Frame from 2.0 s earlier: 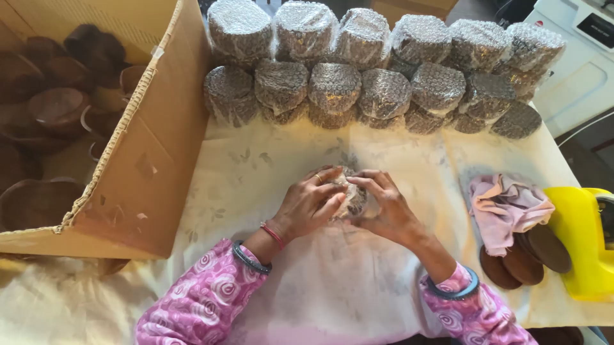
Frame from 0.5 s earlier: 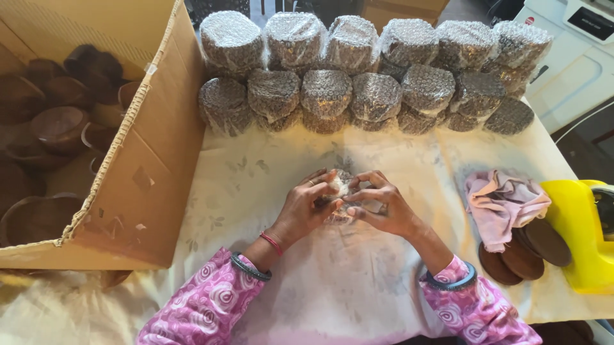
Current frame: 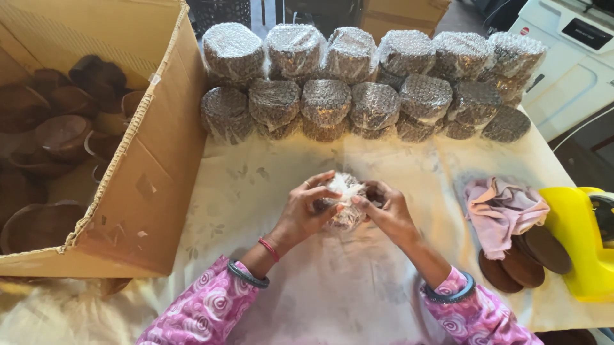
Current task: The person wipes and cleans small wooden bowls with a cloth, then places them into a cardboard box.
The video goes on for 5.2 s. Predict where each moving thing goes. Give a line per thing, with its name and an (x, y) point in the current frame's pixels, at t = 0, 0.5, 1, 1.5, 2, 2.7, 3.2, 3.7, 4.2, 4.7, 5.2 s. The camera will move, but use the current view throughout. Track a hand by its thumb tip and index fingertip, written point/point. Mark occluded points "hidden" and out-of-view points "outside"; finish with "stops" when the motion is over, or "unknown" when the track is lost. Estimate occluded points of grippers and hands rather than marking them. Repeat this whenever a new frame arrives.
bubble-wrapped round wooden piece: (343, 201) (339, 205) (338, 203) (337, 204) (336, 204) (343, 202) (342, 202) (342, 203) (339, 203) (339, 203) (332, 206)
left hand: (340, 209)/(338, 198) (337, 210)/(339, 201) (337, 209)/(335, 189) (339, 209)/(335, 174) (338, 211)/(341, 187) (340, 207)/(343, 190) (339, 207)/(341, 189) (340, 208)/(342, 189) (336, 203)/(339, 192) (339, 203)/(341, 192) (329, 203)/(333, 193)
right hand: (356, 199)/(359, 185) (354, 205)/(350, 176) (355, 203)/(352, 186) (359, 212)/(342, 200) (357, 215)/(340, 201) (374, 196)/(363, 187) (367, 208)/(349, 200) (367, 213)/(348, 198) (364, 214)/(340, 198) (369, 215)/(349, 207) (486, 268)/(485, 252)

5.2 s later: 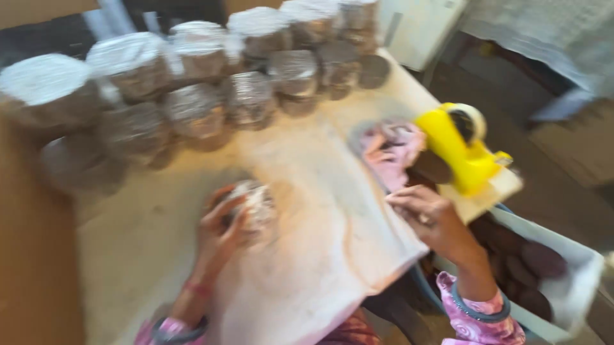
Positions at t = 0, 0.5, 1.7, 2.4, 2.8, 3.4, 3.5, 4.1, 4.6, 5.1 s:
bubble-wrapped round wooden piece: (248, 213) (253, 205) (253, 207) (253, 207) stops
left hand: (244, 211)/(245, 200) (247, 208)/(248, 195) (248, 209)/(248, 196) (247, 210)/(247, 197) (250, 208)/(250, 196) (255, 207)/(251, 195) stops
right hand: (396, 213)/(390, 200) (533, 161)/(532, 159) (501, 152)/(496, 149) (518, 160)/(515, 164) (521, 177)/(516, 175) (319, 204)/(326, 207) (276, 203)/(287, 205) (258, 197)/(267, 189) (265, 197)/(283, 186) (331, 187)/(338, 189)

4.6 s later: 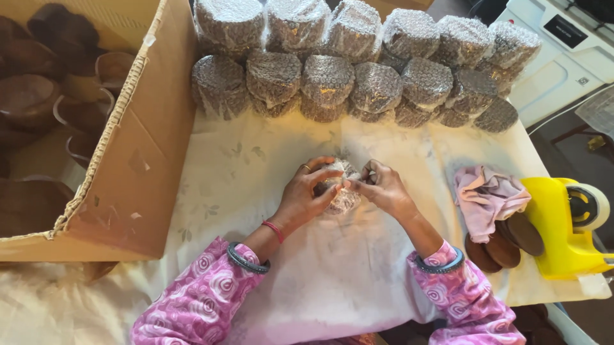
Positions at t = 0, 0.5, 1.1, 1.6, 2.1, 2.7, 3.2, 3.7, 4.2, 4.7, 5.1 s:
left hand: (338, 190)/(340, 175) (340, 187)/(341, 173) (333, 190)/(336, 176) (334, 190)/(337, 176) (335, 191)/(338, 177) (341, 190)/(343, 177) (347, 192)/(347, 176) (344, 193)/(334, 152) (343, 191)/(342, 169) (345, 189)/(345, 169) (346, 185)/(344, 164)
right hand: (346, 184)/(363, 181) (412, 202)/(415, 206) outside (599, 244)/(597, 243) outside outside (600, 290)/(599, 288) (367, 178)/(371, 176) (347, 174)/(359, 169) (375, 174)/(379, 179) (357, 187)/(369, 166)

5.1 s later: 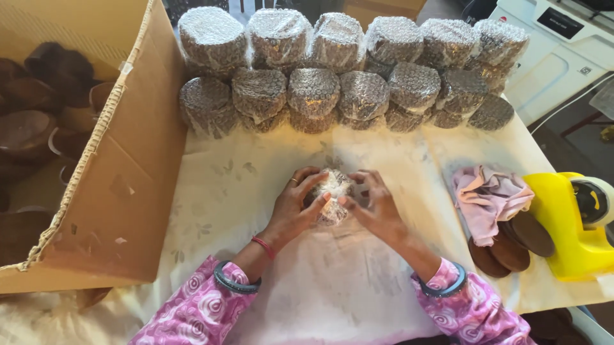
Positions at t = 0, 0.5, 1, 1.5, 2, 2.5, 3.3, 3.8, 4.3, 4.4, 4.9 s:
left hand: (328, 197)/(326, 176) (316, 195)/(326, 175) (323, 204)/(326, 181) (322, 202)/(325, 178) (322, 201)/(326, 177) (322, 202)/(326, 178) (322, 201)/(324, 179) (333, 201)/(334, 178) stops
right hand: (340, 198)/(352, 176) (349, 196)/(352, 173) (358, 203)/(361, 187) outside (609, 236)/(606, 233) outside outside (506, 234)/(510, 220) (338, 197)/(340, 185) (339, 198)/(341, 187) (340, 195)/(352, 180)

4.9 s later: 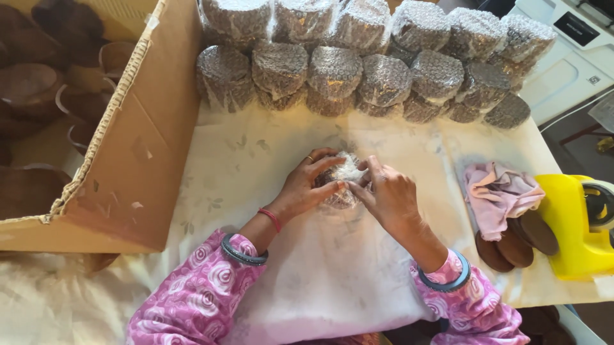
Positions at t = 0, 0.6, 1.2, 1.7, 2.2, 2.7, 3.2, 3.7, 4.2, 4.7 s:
bubble-wrapped round wooden piece: (342, 182) (346, 180) (345, 161) (347, 172) (355, 173) (348, 164) (355, 163) (412, 132) (529, 96) (526, 91)
left hand: (342, 186)/(344, 161) (340, 184)/(343, 161) (321, 161)/(331, 149) (319, 159)/(343, 167) (332, 167)/(338, 169) (318, 158)/(332, 162) (325, 163)/(331, 169) (331, 173)/(338, 174) (341, 187)/(341, 183) (339, 190)/(341, 187)
right hand: (349, 184)/(362, 169) (378, 165)/(382, 172) (377, 167)/(363, 150) (358, 175)/(356, 159) (366, 169)/(363, 163) (361, 179)/(370, 152) (368, 171)/(367, 155) (430, 141)/(431, 133) (555, 102)/(560, 108) (551, 90)/(550, 98)

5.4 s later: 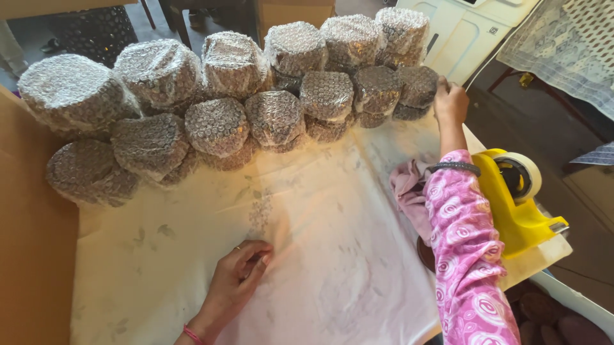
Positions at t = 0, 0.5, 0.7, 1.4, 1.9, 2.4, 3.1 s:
bubble-wrapped round wooden piece: (417, 86) (415, 88) (415, 87) (418, 100) stops
pink cloth: (413, 194) (413, 194) (413, 194) (413, 194) (418, 214) (358, 208) (333, 262)
left hand: (267, 259)/(270, 252) (267, 252)/(270, 247) (267, 253)/(269, 248) (273, 258)/(274, 250) (270, 273)/(271, 266) stops
right hand: (439, 76)/(442, 88) (435, 86)/(433, 85) (435, 84)/(441, 76) (420, 112)/(422, 106) (408, 210)/(403, 178) (357, 198)/(351, 179) (343, 248)/(323, 226)

